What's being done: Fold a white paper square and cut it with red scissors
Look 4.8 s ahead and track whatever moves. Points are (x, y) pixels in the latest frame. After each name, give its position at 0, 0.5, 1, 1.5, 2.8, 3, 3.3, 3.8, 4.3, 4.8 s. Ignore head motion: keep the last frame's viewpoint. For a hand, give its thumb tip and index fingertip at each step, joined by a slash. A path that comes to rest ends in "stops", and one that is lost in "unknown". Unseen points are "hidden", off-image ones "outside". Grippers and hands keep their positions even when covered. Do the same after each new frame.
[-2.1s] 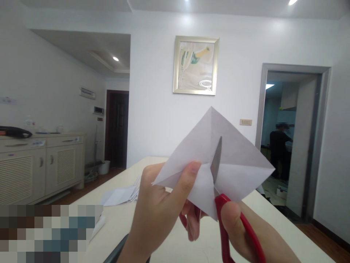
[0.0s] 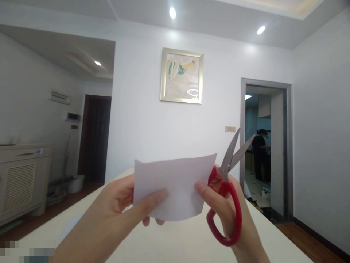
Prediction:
white paper square: (176, 188) (177, 178) (189, 168) (170, 148) (160, 146) (161, 144) (159, 145) (159, 149) (161, 145) (162, 143)
red-handled scissors: (224, 173) (230, 173) (235, 172) (226, 167) (187, 224) (185, 226) (186, 225) (186, 222) (181, 221) (178, 231)
left hand: (172, 197)/(169, 200) (164, 183)/(158, 167) (187, 197)/(176, 234) (164, 182)/(156, 216) (160, 184)/(165, 237) (161, 186)/(168, 240) (161, 186)/(171, 238) (166, 189)/(168, 234) (169, 190)/(167, 230) (170, 189)/(167, 229)
right hand: (195, 181)/(192, 177) (200, 176)/(198, 177) (208, 171)/(207, 158) (220, 165)/(205, 179) outside (186, 260)/outside (185, 261)/outside (190, 249)/outside (178, 254)/outside (170, 256)/outside

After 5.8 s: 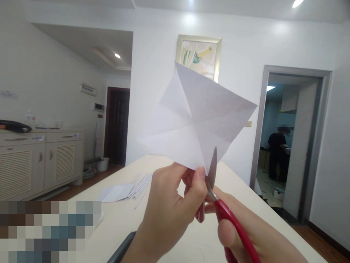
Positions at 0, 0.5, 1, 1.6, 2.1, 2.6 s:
white paper square: (194, 123) (196, 123) (197, 121) (205, 118) (200, 114) (197, 118)
left hand: (201, 169)/(200, 201) (202, 170)/(201, 205) (203, 168)/(200, 208) (204, 167)/(200, 203) (201, 167)/(197, 199) (202, 164)/(200, 197)
right hand: (201, 228)/(189, 213) (213, 222)/(190, 213) (203, 223)/(194, 223) (207, 205)/(196, 225) (207, 211)/(198, 231) (204, 206)/(196, 230)

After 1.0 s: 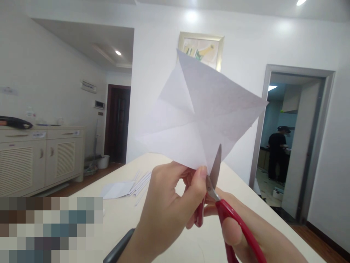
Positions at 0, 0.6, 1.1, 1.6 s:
white paper square: (197, 119) (206, 116) (201, 112) (198, 116)
left hand: (204, 166)/(200, 206) (204, 166)/(200, 201) (201, 166)/(197, 198) (202, 163)/(200, 195)
right hand: (203, 221)/(193, 220) (207, 203)/(196, 223) (207, 209)/(197, 229) (203, 204)/(196, 227)

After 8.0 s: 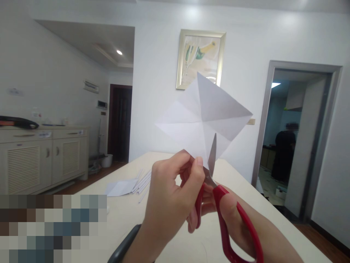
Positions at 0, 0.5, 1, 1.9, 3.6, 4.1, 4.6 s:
white paper square: (202, 121) (209, 120) (208, 121) (211, 123) (198, 127) (203, 129) (204, 130)
left hand: (198, 159)/(194, 189) (199, 161)/(192, 194) (200, 161)/(193, 196) (200, 163)/(196, 196) (198, 161)/(195, 208) (200, 161)/(195, 213) (202, 164)/(195, 220)

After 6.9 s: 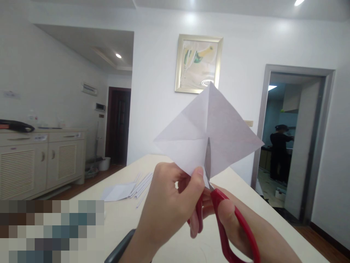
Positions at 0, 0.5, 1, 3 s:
white paper square: (207, 137) (195, 143) (196, 143) (202, 142)
red-handled scissors: (211, 187) (211, 194) (212, 195) (215, 192)
left hand: (200, 168)/(197, 225) (193, 169)/(192, 199) (194, 167)/(192, 199) (199, 168)/(188, 224)
right hand: (216, 195)/(199, 230) (202, 220)/(206, 243) (209, 210)/(209, 256) (210, 202)/(196, 239)

